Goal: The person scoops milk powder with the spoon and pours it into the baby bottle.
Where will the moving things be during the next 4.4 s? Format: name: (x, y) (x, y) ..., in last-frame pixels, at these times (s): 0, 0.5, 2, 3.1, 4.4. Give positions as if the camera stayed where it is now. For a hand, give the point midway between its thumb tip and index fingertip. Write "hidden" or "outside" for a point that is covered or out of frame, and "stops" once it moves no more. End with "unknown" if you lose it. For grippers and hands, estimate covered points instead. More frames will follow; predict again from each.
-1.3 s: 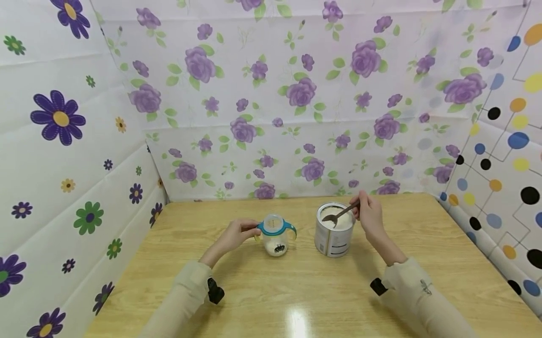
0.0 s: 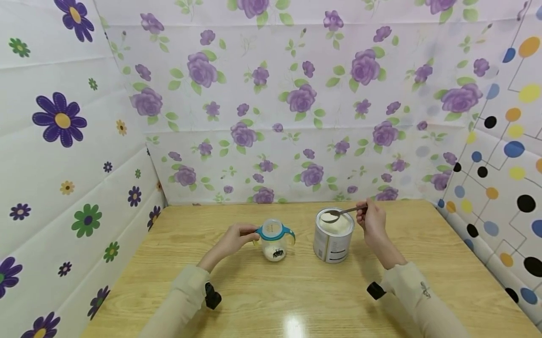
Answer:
dark brown wooden spoon: (343, 212) (342, 209) (331, 203) (322, 205) (310, 209)
right hand: (357, 200) (358, 199) (346, 194) (337, 195) (323, 198)

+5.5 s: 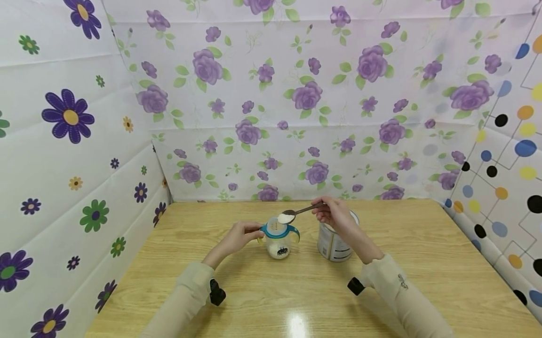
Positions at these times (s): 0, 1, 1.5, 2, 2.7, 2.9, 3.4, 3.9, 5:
dark brown wooden spoon: (301, 211) (289, 218) (284, 224) (285, 226) (294, 220) (297, 219) (306, 217) (311, 217) (326, 211)
right hand: (312, 198) (293, 209) (288, 226) (292, 229) (307, 213) (311, 210) (319, 205) (325, 204) (340, 197)

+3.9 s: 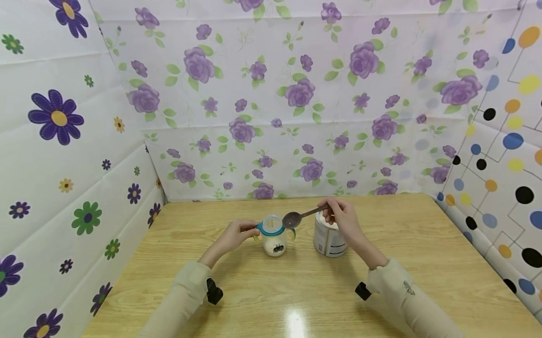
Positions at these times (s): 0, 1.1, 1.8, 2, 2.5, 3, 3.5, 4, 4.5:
dark brown wooden spoon: (306, 214) (320, 207) (324, 208) (327, 208) (332, 206) (337, 205) (341, 204) (341, 208) (332, 213)
right hand: (319, 201) (334, 194) (338, 194) (340, 194) (345, 193) (350, 191) (352, 190) (346, 193) (331, 202)

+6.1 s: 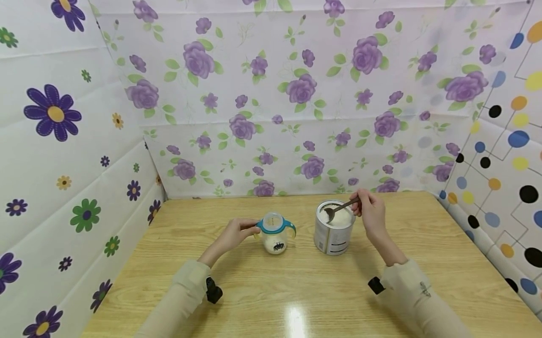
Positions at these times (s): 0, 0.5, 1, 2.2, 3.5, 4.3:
dark brown wooden spoon: (339, 208) (344, 207) (344, 206) (337, 204) (328, 203) (324, 202)
right hand: (349, 193) (356, 193) (357, 193) (351, 192) (343, 191) (338, 190)

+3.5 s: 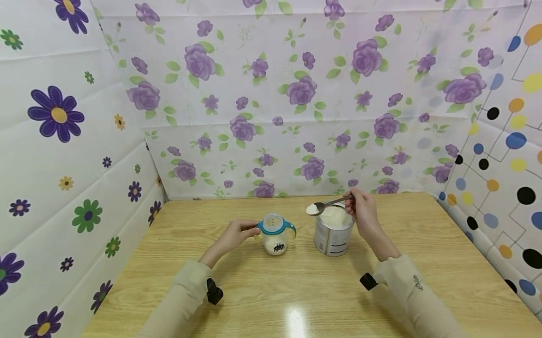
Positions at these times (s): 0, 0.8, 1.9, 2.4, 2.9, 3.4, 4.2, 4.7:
dark brown wooden spoon: (329, 204) (324, 203) (318, 203) (314, 202) (313, 201) (312, 202) (306, 204) (303, 206)
right hand: (343, 192) (338, 191) (332, 191) (329, 190) (328, 190) (326, 190) (320, 192) (315, 193)

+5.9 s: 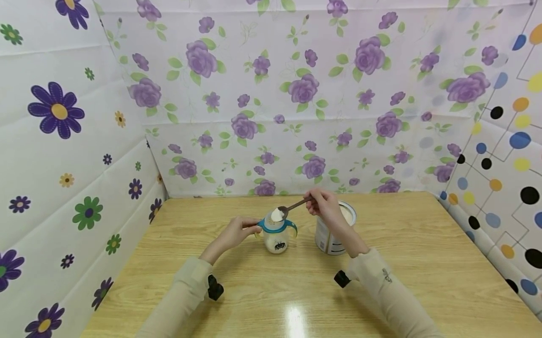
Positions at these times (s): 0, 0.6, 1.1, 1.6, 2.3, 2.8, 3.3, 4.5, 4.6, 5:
dark brown wooden spoon: (292, 207) (286, 213) (281, 220) (282, 221) (288, 216) (288, 214) (291, 213) (306, 211) (307, 210) (310, 210)
right hand: (303, 192) (289, 203) (281, 222) (284, 224) (295, 209) (297, 206) (303, 202) (319, 198) (321, 197) (324, 197)

